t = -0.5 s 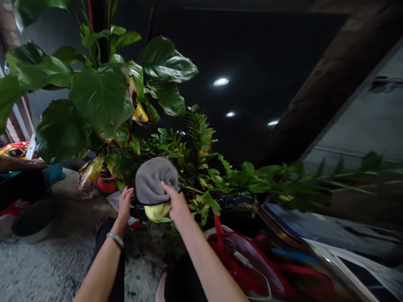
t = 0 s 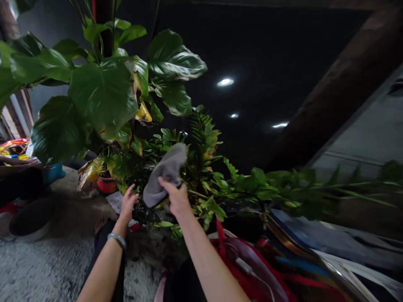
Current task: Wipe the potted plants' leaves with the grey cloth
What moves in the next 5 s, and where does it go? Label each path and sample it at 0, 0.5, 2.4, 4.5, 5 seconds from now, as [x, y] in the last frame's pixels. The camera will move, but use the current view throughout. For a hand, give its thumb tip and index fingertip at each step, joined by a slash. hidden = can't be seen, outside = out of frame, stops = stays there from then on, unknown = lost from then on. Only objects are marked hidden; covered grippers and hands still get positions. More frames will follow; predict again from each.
grey and yellow cloth: [165, 176] [179, 182] [141, 212] [146, 220] [152, 218]
right hand: [161, 183]/[165, 180] [183, 182]/[186, 181] [150, 196]/[146, 196] [145, 211]/[145, 208] [154, 211]/[155, 208]

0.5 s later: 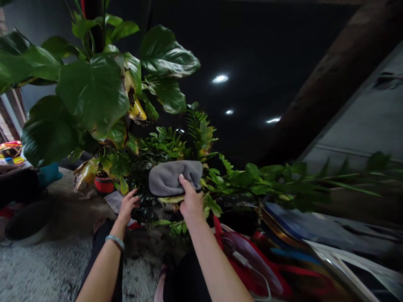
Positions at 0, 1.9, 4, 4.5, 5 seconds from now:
grey and yellow cloth: [174, 180] [136, 212] [142, 219] [149, 217] hidden
right hand: [179, 180]/[182, 179] [145, 195]/[141, 196] [141, 210]/[142, 207] [150, 210]/[152, 207] unknown

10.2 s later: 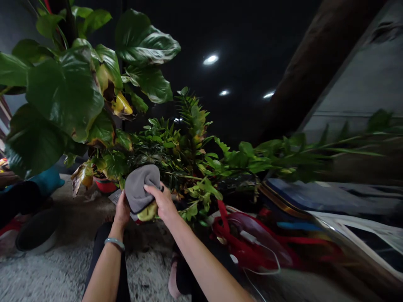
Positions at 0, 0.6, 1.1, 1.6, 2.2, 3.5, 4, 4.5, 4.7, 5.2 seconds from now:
grey and yellow cloth: [142, 190] [156, 230] [163, 240] [141, 220] [172, 192] [188, 156] [176, 159] [176, 159] [184, 205] [181, 202]
left hand: [126, 190]/[132, 188] [144, 221]/[140, 209] [175, 255]/[154, 215] [143, 217]/[132, 198] [178, 200]/[173, 171] [182, 173]/[189, 153] [171, 185]/[179, 167] [170, 178]/[176, 157] [168, 209]/[186, 192] [167, 205]/[183, 189]
right hand: [145, 189]/[148, 184] [156, 228]/[157, 220] [167, 229]/[159, 227] [174, 185]/[176, 181] [177, 180]/[176, 183] [173, 194]/[177, 197] [173, 195]/[174, 195] [173, 195]/[176, 196] [173, 197]/[176, 198] [172, 196]/[176, 200]

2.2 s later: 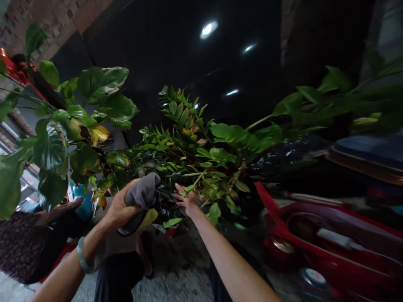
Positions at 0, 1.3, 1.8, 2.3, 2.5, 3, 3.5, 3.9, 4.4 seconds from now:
grey and yellow cloth: [141, 201] [158, 163] [153, 168] [151, 168] [163, 212] [161, 209] [156, 218] [142, 219] [147, 207]
left hand: [146, 208]/[142, 182] [156, 181]/[160, 160] [153, 194]/[158, 174] [150, 187]/[151, 167] [148, 218]/[163, 198] [148, 214]/[161, 195] [145, 228]/[155, 206] [133, 221]/[138, 201] unknown
right hand: [174, 185]/[177, 187] [174, 201]/[178, 203] [174, 201]/[176, 202] [174, 202]/[178, 202] [176, 204]/[180, 204] [175, 203]/[180, 206] [172, 206]/[178, 209] [170, 206]/[176, 209] [168, 207]/[175, 210]

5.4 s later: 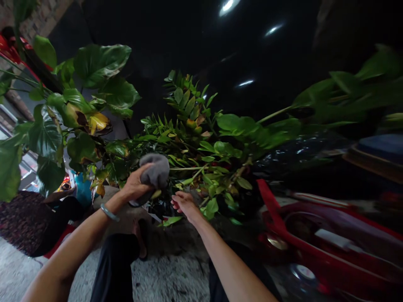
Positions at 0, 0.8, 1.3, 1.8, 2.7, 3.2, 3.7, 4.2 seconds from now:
grey and yellow cloth: [154, 173] [153, 162] [155, 162] [148, 169] [152, 209] [135, 196] [143, 192] [142, 194]
left hand: [153, 184]/[151, 163] [154, 175]/[155, 152] [152, 177]/[154, 153] [147, 182]/[145, 158] [142, 216]/[151, 195] [139, 203]/[134, 183] [141, 208]/[141, 185] [137, 212]/[141, 190]
right hand: [169, 197]/[174, 201] [177, 196]/[180, 197] [176, 196]/[180, 198] [177, 195]/[179, 198] [173, 196]/[176, 198] [158, 189]/[165, 194] [156, 198]/[162, 202] [160, 201]/[167, 205]

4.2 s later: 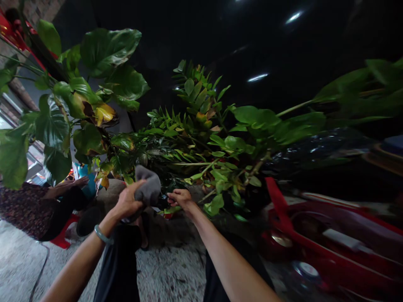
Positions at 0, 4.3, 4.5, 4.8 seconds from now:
grey and yellow cloth: [148, 187] [138, 153] [158, 183] [149, 157]
left hand: [142, 204]/[146, 182] [141, 170]/[139, 147] [151, 198]/[160, 178] [147, 174]/[148, 151]
right hand: [164, 194]/[172, 198] [217, 246]/[211, 242] [226, 250]/[219, 249] [221, 245]/[218, 246]

